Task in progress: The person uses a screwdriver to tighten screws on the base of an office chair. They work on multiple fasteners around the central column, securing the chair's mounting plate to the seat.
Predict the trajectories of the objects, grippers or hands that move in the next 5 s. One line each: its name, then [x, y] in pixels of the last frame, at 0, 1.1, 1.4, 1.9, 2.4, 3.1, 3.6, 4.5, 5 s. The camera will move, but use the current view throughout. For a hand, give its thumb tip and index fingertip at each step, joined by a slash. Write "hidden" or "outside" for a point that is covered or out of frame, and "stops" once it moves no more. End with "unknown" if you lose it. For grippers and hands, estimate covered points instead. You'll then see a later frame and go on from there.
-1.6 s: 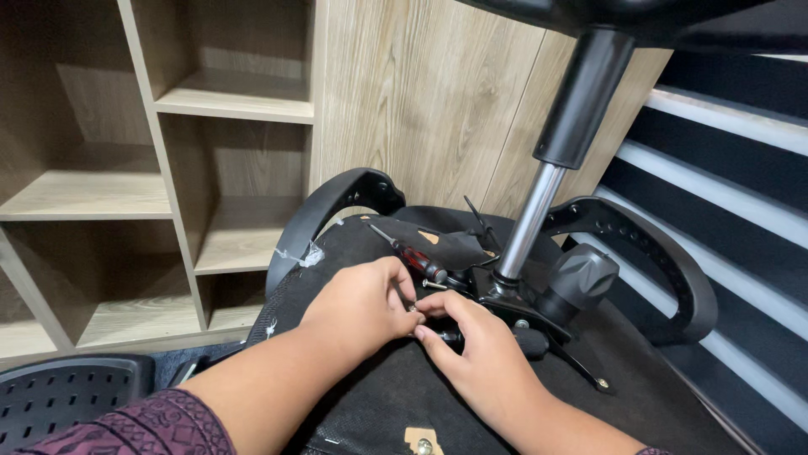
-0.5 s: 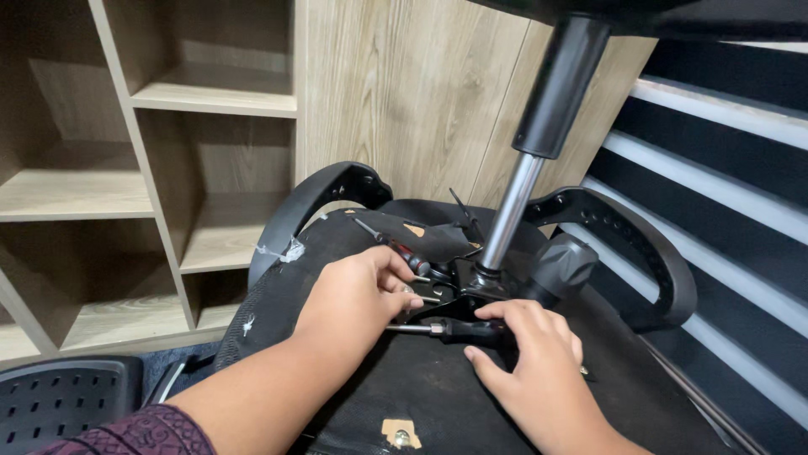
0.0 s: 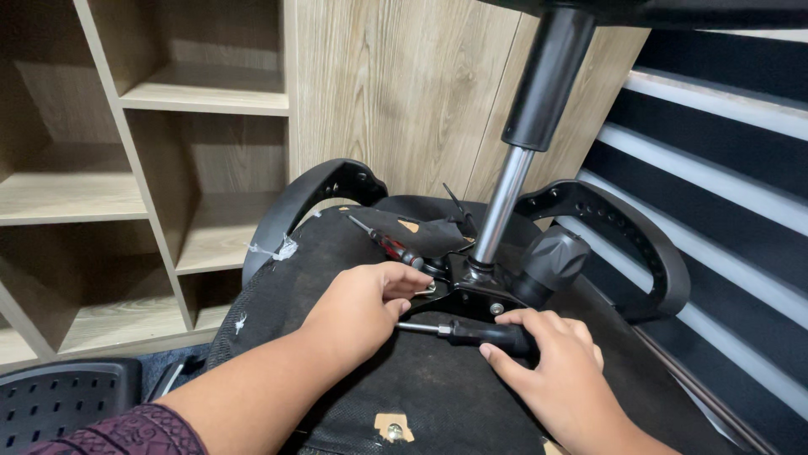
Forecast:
black-handled screwdriver: [472, 332] [527, 324] [569, 308] [652, 289] [667, 277] [675, 282] [668, 285] [661, 285] [650, 272]
left hand: [406, 305]/[425, 283] [446, 372]/[417, 306] [445, 379]/[406, 315] [449, 395]/[431, 318] [507, 418]/[498, 385] [545, 372]/[541, 366] [554, 374]/[547, 345] [563, 385]/[561, 353] [567, 380]/[548, 354]
right hand: [481, 353]/[498, 321] [555, 319]/[561, 307] [599, 298]/[605, 298] [662, 265]/[670, 257] [686, 239]/[691, 248] [683, 243]/[677, 245] [673, 248]/[666, 235] [678, 255]/[720, 223] [647, 244]/[675, 193]

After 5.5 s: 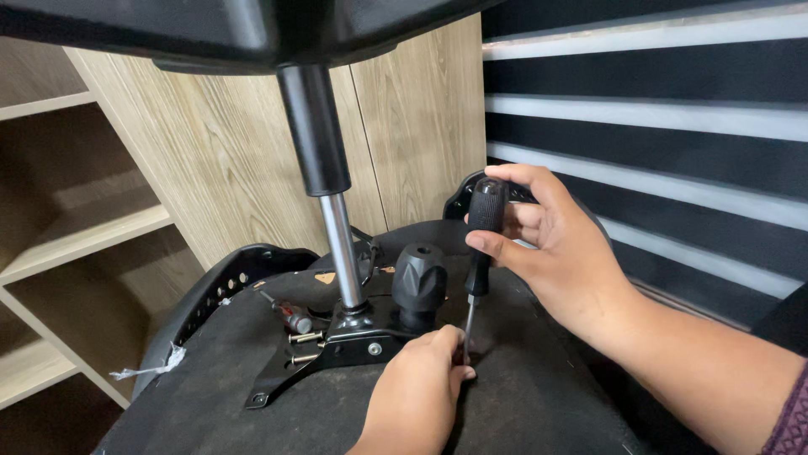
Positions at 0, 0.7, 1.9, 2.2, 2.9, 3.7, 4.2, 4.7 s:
black-handled screwdriver: [477, 269] [471, 272] [464, 276] [458, 274] [461, 270] [454, 274] [455, 271] [460, 268]
right hand: [474, 243]/[484, 180] [468, 248]/[467, 179] [450, 260]/[461, 182] [439, 258]/[446, 180] [453, 245]/[457, 186] [441, 235]/[441, 188] [446, 233]/[437, 180] [440, 232]/[451, 181]

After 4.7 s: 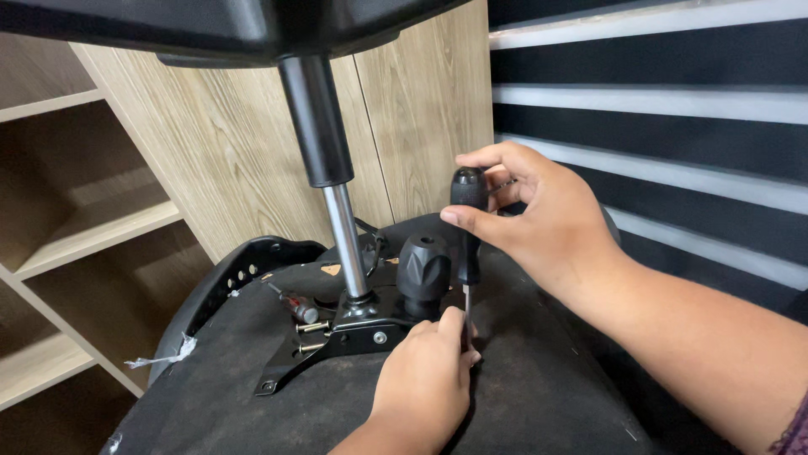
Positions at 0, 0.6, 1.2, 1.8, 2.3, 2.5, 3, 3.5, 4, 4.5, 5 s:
black-handled screwdriver: [468, 258] [463, 264] [459, 268] [466, 262] [460, 270] stops
left hand: [472, 357]/[464, 340] [476, 362]/[458, 347] [474, 364]/[461, 353] [471, 361]/[455, 348] [478, 368]/[453, 354] [478, 369]/[455, 356] [476, 363]/[455, 352] [481, 363]/[459, 349] stops
right hand: [448, 221]/[458, 171] [436, 222]/[451, 181] [440, 220]/[441, 190] [458, 204]/[449, 174] [445, 223]/[451, 192] [441, 222]/[433, 186] [430, 237]/[436, 190] [452, 218]/[446, 167] [444, 229]/[440, 184] [432, 241]/[435, 191] [431, 247]/[445, 194]

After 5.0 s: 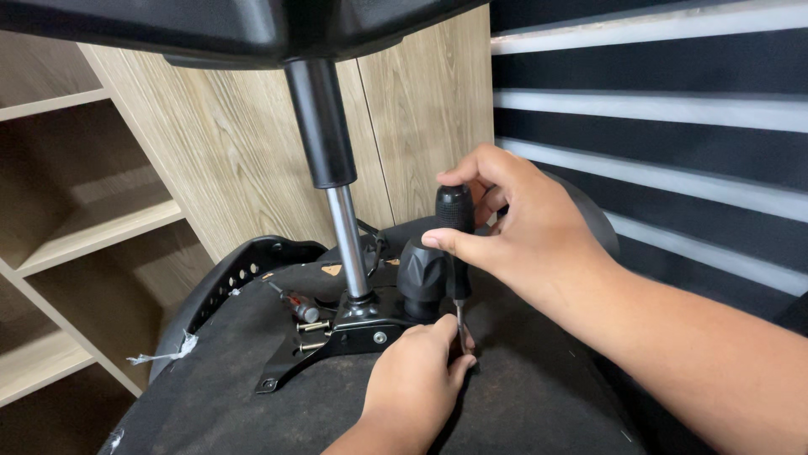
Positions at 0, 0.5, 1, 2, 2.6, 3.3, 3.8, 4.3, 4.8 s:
right hand: [432, 248]/[446, 196] [458, 232]/[445, 180] [430, 237]/[429, 195] [441, 231]/[448, 198] [437, 234]/[434, 200] [437, 258]/[431, 178] [439, 260]/[430, 182] [443, 231]/[452, 193] [449, 227]/[433, 189]

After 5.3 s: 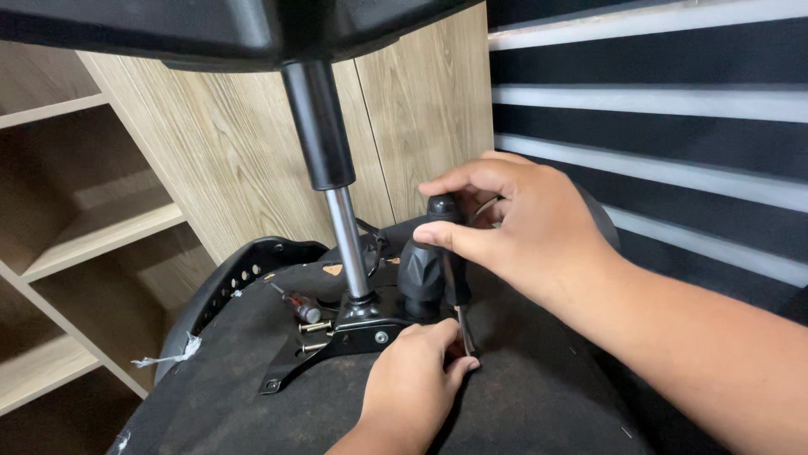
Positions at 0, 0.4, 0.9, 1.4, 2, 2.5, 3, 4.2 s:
right hand: [426, 242]/[427, 196] [422, 232]/[419, 196] [437, 214]/[422, 194] [444, 198]/[446, 200] [433, 231]/[444, 199] [441, 243]/[445, 208] [435, 228]/[434, 185] [419, 256]/[433, 203]

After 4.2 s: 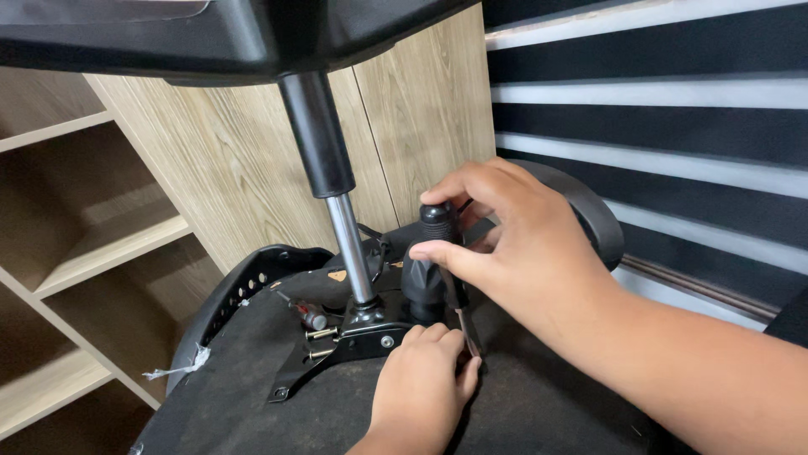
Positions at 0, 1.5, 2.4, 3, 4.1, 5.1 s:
black-handled screwdriver: [452, 281] [459, 272] [453, 279] [452, 276] [454, 271] [467, 264]
left hand: [475, 366]/[461, 360] [479, 366]/[466, 359] [478, 367]/[463, 359] [478, 363]/[464, 359] [474, 364]/[467, 356] [487, 362]/[471, 333]
right hand: [420, 260]/[432, 207] [446, 232]/[441, 191] [418, 252]/[430, 204] [426, 245]/[432, 195] [447, 252]/[435, 192] [458, 242]/[447, 177]

